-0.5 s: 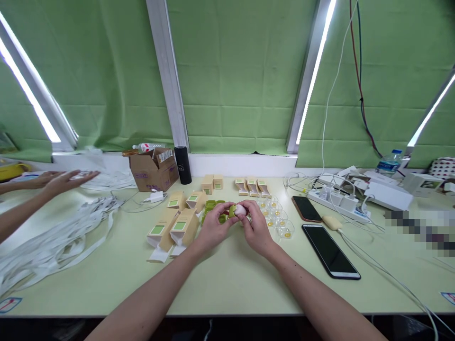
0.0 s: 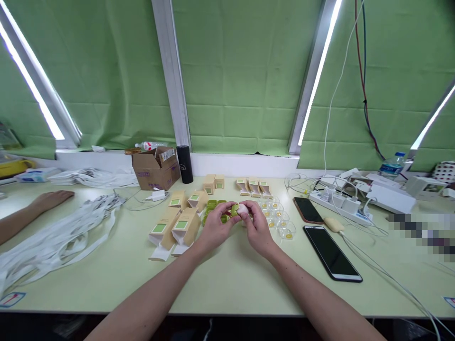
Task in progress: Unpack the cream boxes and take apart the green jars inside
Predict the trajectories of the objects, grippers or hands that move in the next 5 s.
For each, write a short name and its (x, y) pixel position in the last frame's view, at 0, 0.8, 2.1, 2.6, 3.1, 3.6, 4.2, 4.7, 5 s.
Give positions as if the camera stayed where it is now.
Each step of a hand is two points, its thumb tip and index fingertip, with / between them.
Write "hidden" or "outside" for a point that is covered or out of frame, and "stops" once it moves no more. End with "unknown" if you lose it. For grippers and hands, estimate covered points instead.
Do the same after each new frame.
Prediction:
white inner cup: (243, 210) (254, 200) (259, 226) (258, 228) (258, 228) (260, 228) (262, 228) hidden hidden
left hand: (240, 215)/(237, 205) (232, 208)/(228, 200) (232, 211)/(227, 200) (233, 210)/(227, 200) (233, 211)/(226, 200) (234, 213)/(226, 200) (229, 206)/(227, 210) (228, 207)/(236, 221) (232, 209)/(230, 202)
right hand: (244, 211)/(241, 207) (258, 200)/(256, 196) (268, 230)/(258, 225) (269, 232)/(259, 228) (270, 234)/(256, 225) (256, 212)/(251, 202) (230, 219)/(238, 200) (235, 218)/(239, 204) (236, 218)/(240, 204)

